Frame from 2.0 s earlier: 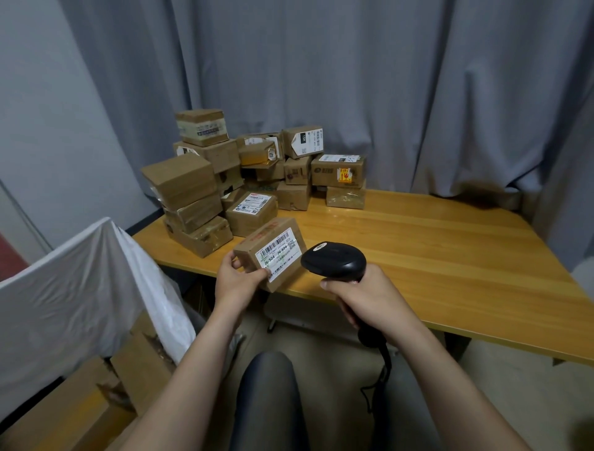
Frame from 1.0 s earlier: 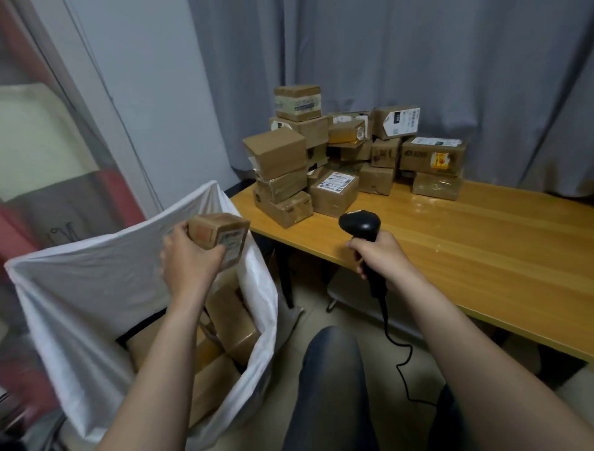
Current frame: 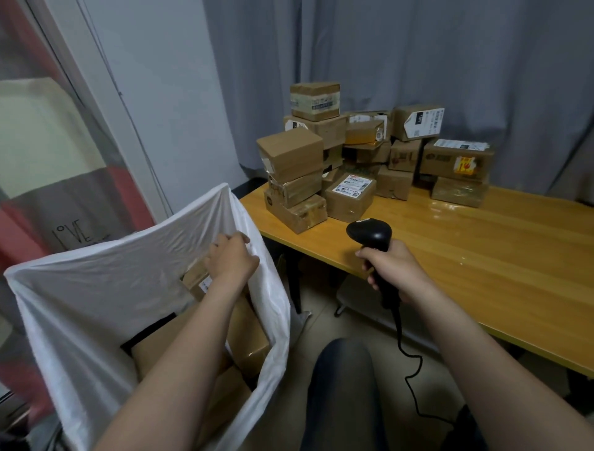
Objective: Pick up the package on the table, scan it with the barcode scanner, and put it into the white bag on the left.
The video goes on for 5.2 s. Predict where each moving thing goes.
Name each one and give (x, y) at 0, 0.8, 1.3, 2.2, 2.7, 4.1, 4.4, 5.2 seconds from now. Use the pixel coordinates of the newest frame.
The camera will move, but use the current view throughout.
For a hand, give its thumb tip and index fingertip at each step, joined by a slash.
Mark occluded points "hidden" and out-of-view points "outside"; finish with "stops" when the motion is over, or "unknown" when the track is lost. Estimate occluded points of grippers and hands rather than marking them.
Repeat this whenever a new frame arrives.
black handheld barcode scanner: (372, 240) (520, 167) (523, 138) (526, 138) (528, 141) (459, 249) (468, 254) (476, 259)
cardboard box with yellow sticker: (457, 160) (457, 160) (465, 152) (469, 154) (456, 158) (411, 218) stops
left hand: (255, 258)/(246, 239) (427, 189)/(411, 155) (450, 162)/(443, 138) (455, 163)/(440, 142) (446, 127)/(423, 128) (414, 248)/(382, 224) (411, 243)/(378, 223) (414, 241)/(378, 225)
right hand: (357, 252)/(358, 260) (493, 173)/(496, 178) (502, 138)/(509, 141) (507, 141)/(512, 142) (508, 148)/(516, 144) (439, 257)/(445, 255) (444, 264)/(454, 260) (452, 268)/(462, 258)

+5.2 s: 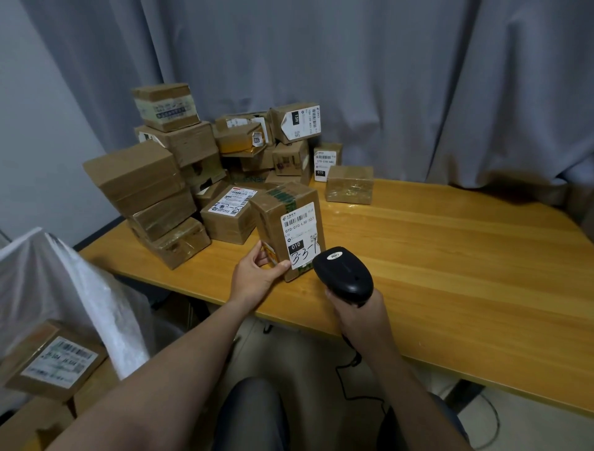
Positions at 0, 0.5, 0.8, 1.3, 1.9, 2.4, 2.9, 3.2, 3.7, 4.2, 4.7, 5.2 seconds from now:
black handheld barcode scanner: (345, 277) (348, 278) (348, 278) (350, 277) (281, 242) (193, 271) (212, 269) (243, 241) (331, 140) (354, 110) (350, 126) (357, 118)
cardboard box with yellow sticker: (289, 230) (285, 233) (283, 232) (282, 231) (33, 325) outside outside outside stops
cardboard box with peeling white label: (295, 123) (295, 123) (295, 123) (295, 123) (295, 123) (295, 123) (295, 123) (295, 123) (295, 123) (298, 120) (300, 127) (312, 115)
left hand: (292, 261)/(264, 243) (293, 265)/(267, 242) (293, 263)/(268, 242) (292, 265)/(269, 245) (172, 288)/(151, 271) outside (10, 391)/(3, 378) (85, 318)/(77, 293) (228, 199)/(226, 179) (291, 128)/(284, 107) (302, 123)/(287, 109) (310, 109)/(293, 96)
right hand: (324, 291)/(330, 280) (325, 292)/(334, 285) (325, 292)/(333, 284) (327, 289)/(335, 288) (261, 258)/(265, 263) (172, 293)/(181, 299) (194, 290)/(201, 298) (225, 261)/(231, 263) (312, 159)/(318, 164) (339, 123)/(341, 128) (336, 137)/(338, 145) (341, 132)/(345, 137)

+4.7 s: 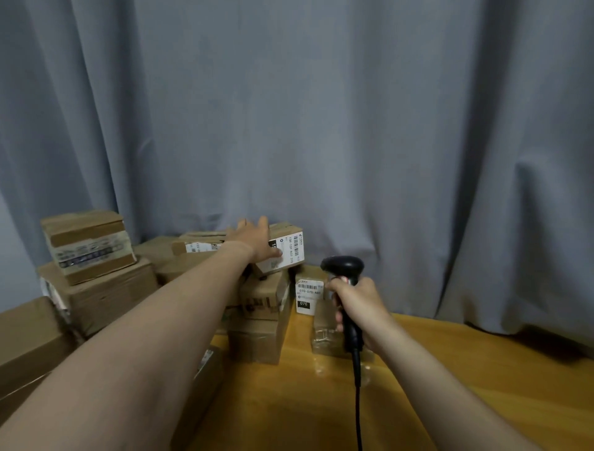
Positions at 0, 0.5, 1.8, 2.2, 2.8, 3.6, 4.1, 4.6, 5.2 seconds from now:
black handheld barcode scanner: (345, 272) (356, 269) hidden hidden hidden outside outside outside outside
cardboard box with peeling white label: (278, 248) (293, 239) outside outside hidden hidden hidden hidden hidden
left hand: (282, 252)/(263, 235) (291, 243)/(269, 225) outside outside unknown

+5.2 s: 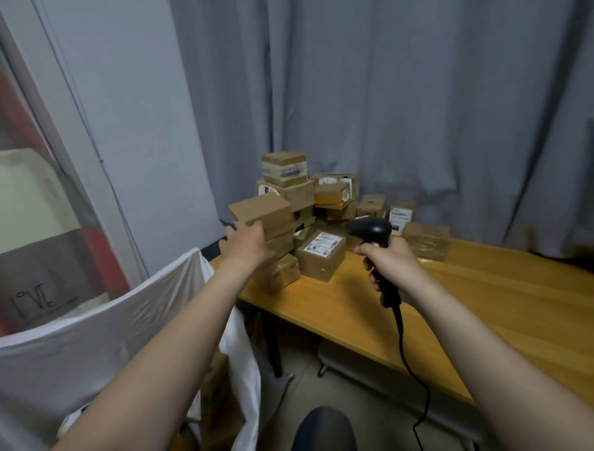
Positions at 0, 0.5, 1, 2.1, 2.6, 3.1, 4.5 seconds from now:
black handheld barcode scanner: (373, 235) (352, 192) (359, 176) (483, 197) (466, 221) (466, 218) (454, 224)
wide plain cardboard box with long shipping label: (264, 215) (266, 216) (276, 197) (374, 207) (358, 207) (360, 209) (352, 217)
left hand: (276, 257)/(263, 237) (276, 225)/(260, 190) (287, 201)/(269, 171) (387, 227)/(331, 189) (371, 224)/(313, 191) (370, 227)/(314, 193) (360, 235)/(306, 202)
right hand: (356, 249)/(359, 254) (337, 204)/(341, 209) (342, 188)/(347, 194) (445, 211)/(451, 229) (428, 236)/(451, 264) (428, 232)/(452, 265) (424, 236)/(437, 258)

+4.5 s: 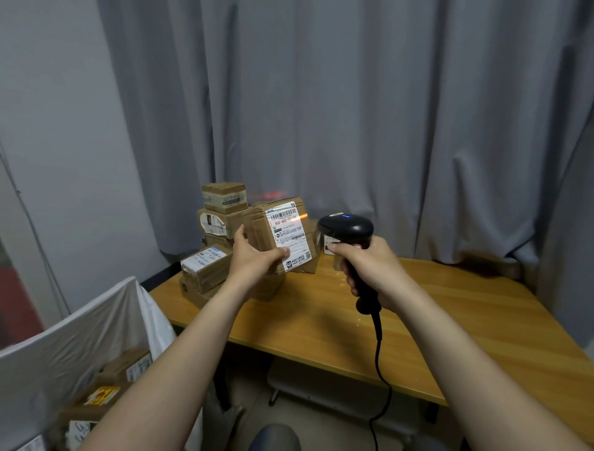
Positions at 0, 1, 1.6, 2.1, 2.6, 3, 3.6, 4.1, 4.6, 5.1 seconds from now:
black handheld barcode scanner: (350, 233) (263, 294) (238, 308) (233, 311) (238, 312) (244, 310) (326, 262) (381, 227) (389, 247) (395, 253)
wide plain cardboard box with long shipping label: (280, 235) (61, 390) (48, 379) (8, 438) outside outside hidden hidden hidden hidden
left hand: (288, 250)/(242, 224) (97, 384)/(79, 346) (67, 382)/(72, 369) outside outside outside (240, 320)/(238, 293) (326, 267)/(322, 249) (357, 261)/(352, 238) (358, 271)/(355, 252)
right hand: (330, 245)/(341, 261) (246, 311)/(254, 312) (222, 325)/(229, 326) (217, 330)/(223, 332) (223, 330)/(228, 331) (230, 327)/(235, 330) (310, 272)/(315, 276) (367, 235)/(371, 239) (378, 252)/(380, 256) (383, 258)/(386, 262)

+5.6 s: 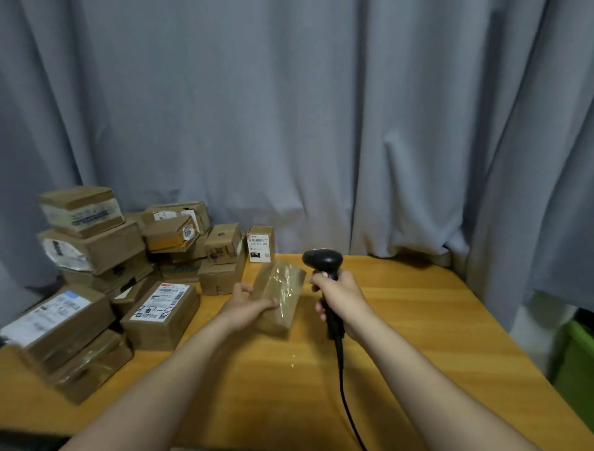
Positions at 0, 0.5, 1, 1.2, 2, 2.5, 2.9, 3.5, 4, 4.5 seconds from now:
black handheld barcode scanner: (325, 266) (308, 257) (280, 327) (284, 355) outside (212, 407) (95, 430) outside outside (137, 398)
taped cardboard box with red handwriting on its label: (278, 296) (247, 267) (216, 351) (186, 366) (108, 390) (90, 416) outside outside outside hidden
left hand: (279, 299)/(255, 291) (224, 299)/(227, 287) (194, 375)/(153, 357) (168, 400)/(111, 391) (92, 419)/(28, 430) (78, 445)/(4, 445) outside outside outside outside
right hand: (308, 277)/(313, 279) (274, 278)/(282, 270) (247, 357)/(255, 360) (248, 390)/(260, 390) outside (182, 445)/(199, 449) outside outside outside (109, 436)/(127, 436)

